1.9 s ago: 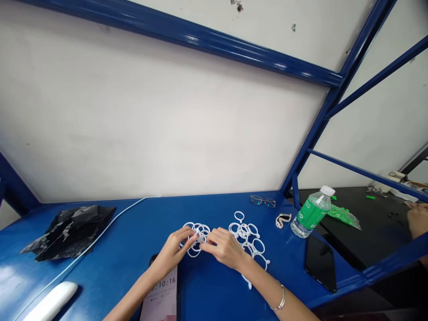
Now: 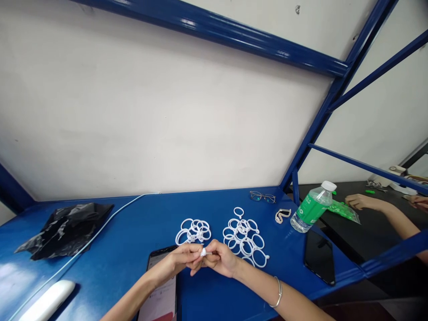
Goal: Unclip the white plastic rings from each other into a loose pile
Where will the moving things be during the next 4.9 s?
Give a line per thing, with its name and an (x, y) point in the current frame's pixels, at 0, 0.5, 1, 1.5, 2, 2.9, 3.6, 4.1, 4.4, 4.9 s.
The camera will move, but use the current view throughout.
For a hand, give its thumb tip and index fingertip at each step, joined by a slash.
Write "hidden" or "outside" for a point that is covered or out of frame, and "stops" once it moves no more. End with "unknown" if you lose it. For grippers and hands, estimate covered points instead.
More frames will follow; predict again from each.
white plastic ring: (203, 252) (197, 238) hidden hidden hidden hidden hidden hidden hidden hidden
white plastic ring: (239, 211) (239, 211) (237, 211) (211, 220) (197, 248) (202, 237) hidden hidden hidden hidden
white plastic ring: hidden hidden hidden hidden hidden hidden hidden (202, 235) (200, 238) (201, 247)
left hand: (203, 253)/(193, 265) (197, 238)/(193, 253) (192, 232)/(196, 233) (194, 236)/(201, 223) (204, 250)/(201, 255) (200, 243)/(197, 253) (194, 237)/(198, 233) (199, 238)/(203, 231) (198, 234)/(200, 244) (199, 243)/(196, 258)
right hand: (205, 249)/(220, 256) (215, 225)/(209, 225) (242, 214)/(239, 216) (216, 223)/(215, 226) (202, 247)/(204, 252) (211, 237)/(207, 236) (229, 219)/(230, 226) (208, 235)/(206, 239) (206, 235)/(206, 238) (204, 245)/(209, 261)

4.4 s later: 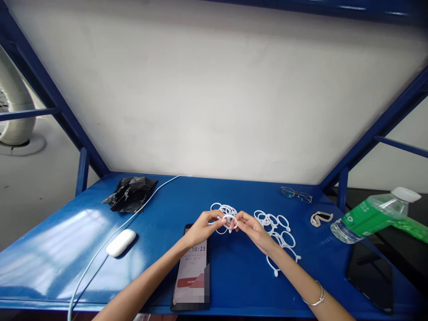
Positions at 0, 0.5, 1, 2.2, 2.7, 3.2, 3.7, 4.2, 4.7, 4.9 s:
white plastic ring: (230, 222) (231, 231) (229, 228) hidden hidden hidden hidden hidden hidden hidden
white plastic ring: hidden hidden hidden (239, 218) (233, 224) (232, 234) (231, 225) hidden hidden hidden
white plastic ring: (283, 220) (283, 220) (283, 220) (283, 220) (283, 220) (283, 220) (283, 220) (273, 215) (263, 209) (238, 219)
left hand: (229, 219)/(230, 227) (230, 227)/(226, 239) (230, 227)/(230, 233) (229, 228)/(234, 220) (233, 228)/(234, 232) (231, 228)/(225, 242) (230, 224)/(226, 233) (226, 221)/(226, 225) (223, 213)/(226, 213) (227, 217)/(231, 214)
right hand: (237, 221)/(235, 224) (235, 230)/(238, 245) (233, 226)/(232, 231) (244, 212)/(242, 220) (237, 221)/(235, 220) (237, 230)/(239, 243) (239, 219)/(235, 224) (276, 212)/(280, 218) (259, 207)/(260, 213) (245, 221)/(243, 225)

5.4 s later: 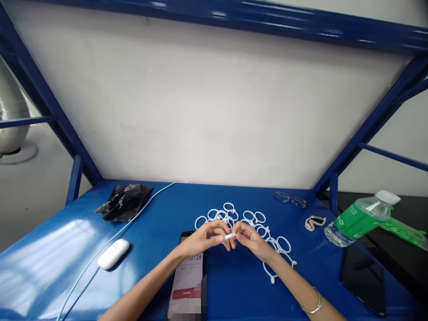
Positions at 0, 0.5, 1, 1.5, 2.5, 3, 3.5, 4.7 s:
white plastic ring: (230, 236) (229, 237) (226, 225) hidden hidden hidden hidden hidden
white plastic ring: (248, 215) (248, 215) (248, 215) (243, 220) (230, 231) (230, 237) (223, 227) hidden
white plastic ring: (259, 217) (259, 217) (259, 217) (259, 217) (259, 217) (259, 217) (259, 217) (229, 232)
left hand: (227, 238)/(232, 241) (231, 237)/(225, 251) (224, 232)/(226, 238) (220, 228)/(227, 226) (227, 232)/(227, 241) (229, 236)/(225, 247) (224, 231)/(226, 235) (227, 230)/(228, 238)
right hand: (236, 235)/(233, 238) (230, 235)/(230, 245) (232, 229)/(226, 226) (246, 218)/(245, 223) (238, 230)/(237, 243) (237, 234)/(237, 249) (241, 218)/(238, 218) (238, 230)/(235, 238)

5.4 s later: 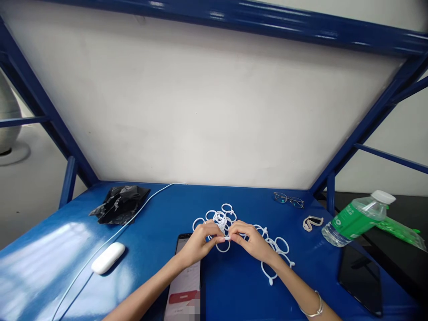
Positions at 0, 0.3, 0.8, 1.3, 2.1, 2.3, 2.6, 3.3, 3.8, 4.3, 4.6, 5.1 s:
white plastic ring: hidden (241, 229) (229, 229) (226, 238) hidden hidden hidden hidden hidden hidden hidden hidden
white plastic ring: hidden hidden hidden hidden (250, 241) (249, 244) (242, 235) (228, 233) (227, 241) (217, 230) hidden hidden
left hand: (228, 236)/(226, 245) (219, 229)/(223, 230) (224, 231)/(229, 226) (225, 237)/(224, 248) (217, 228)/(224, 226) (216, 227)/(222, 224) (219, 229)/(223, 225) (224, 234)/(226, 242) (223, 239)/(221, 249) (223, 233)/(222, 237) (217, 227)/(219, 228) (217, 226)/(220, 224)
right hand: (230, 234)/(230, 244) (237, 231)/(237, 230) (236, 229)/(234, 233) (234, 238)/(234, 255) (248, 227)/(255, 233) (245, 235)/(253, 238) (242, 229)/(247, 233) (232, 233)/(231, 237) (235, 242)/(234, 247) (238, 228)/(233, 225) (260, 227)/(252, 226) (263, 225)/(256, 227)

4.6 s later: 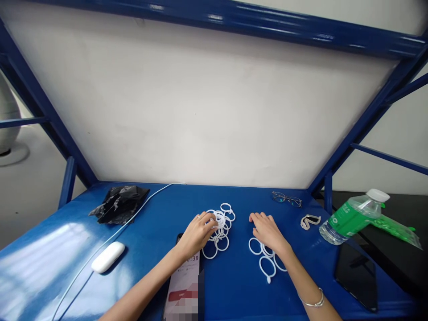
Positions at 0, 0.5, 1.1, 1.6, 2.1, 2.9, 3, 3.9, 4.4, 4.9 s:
white plastic ring: hidden (255, 231) (227, 231) (227, 238) (227, 238) hidden hidden hidden hidden hidden
white plastic ring: hidden hidden hidden hidden hidden (251, 231) (248, 231) (228, 232) (227, 237) (224, 232)
left hand: (217, 226)/(219, 227) (216, 225)/(219, 223) (225, 233)/(227, 234) (224, 239)/(223, 245) (229, 238)/(225, 245) (217, 225)/(223, 222) (217, 224)/(223, 219) (227, 233)/(227, 238) (224, 237)/(221, 243) (225, 235)/(222, 239)
right hand: (258, 226)/(251, 225) (262, 224)/(255, 226) (234, 231)/(231, 236) (234, 237)/(234, 247) (228, 236)/(232, 245) (255, 226)/(248, 225) (253, 224)/(247, 224) (231, 227)/(231, 233) (233, 237)/(234, 245) (236, 231)/(231, 230)

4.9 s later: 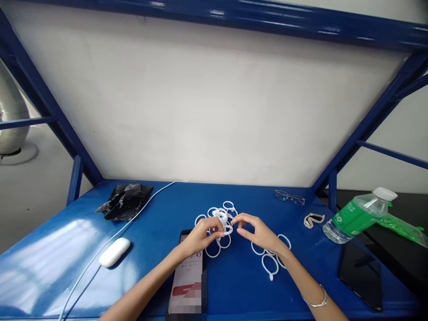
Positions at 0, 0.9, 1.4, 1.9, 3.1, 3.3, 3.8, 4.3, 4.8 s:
white plastic ring: hidden (253, 240) (245, 262) (241, 255) (233, 248) (229, 233) hidden hidden hidden
white plastic ring: hidden hidden hidden (262, 235) (262, 235) (263, 235) (264, 235) (240, 229) (229, 238)
left hand: (227, 233)/(224, 237) (221, 234)/(224, 234) (228, 238)/(227, 231) (227, 239)/(227, 237) (227, 243)/(219, 257) (227, 240)/(222, 248) (221, 234)/(221, 238) (228, 240)/(229, 235) (227, 236)/(228, 242)
right hand: (238, 229)/(233, 227) (256, 235)/(252, 234) (245, 227)/(240, 227) (241, 248)/(239, 248) (238, 247)/(249, 255) (240, 231)/(234, 232) (266, 231)/(258, 229) (241, 226)/(243, 228) (237, 240)/(233, 243)

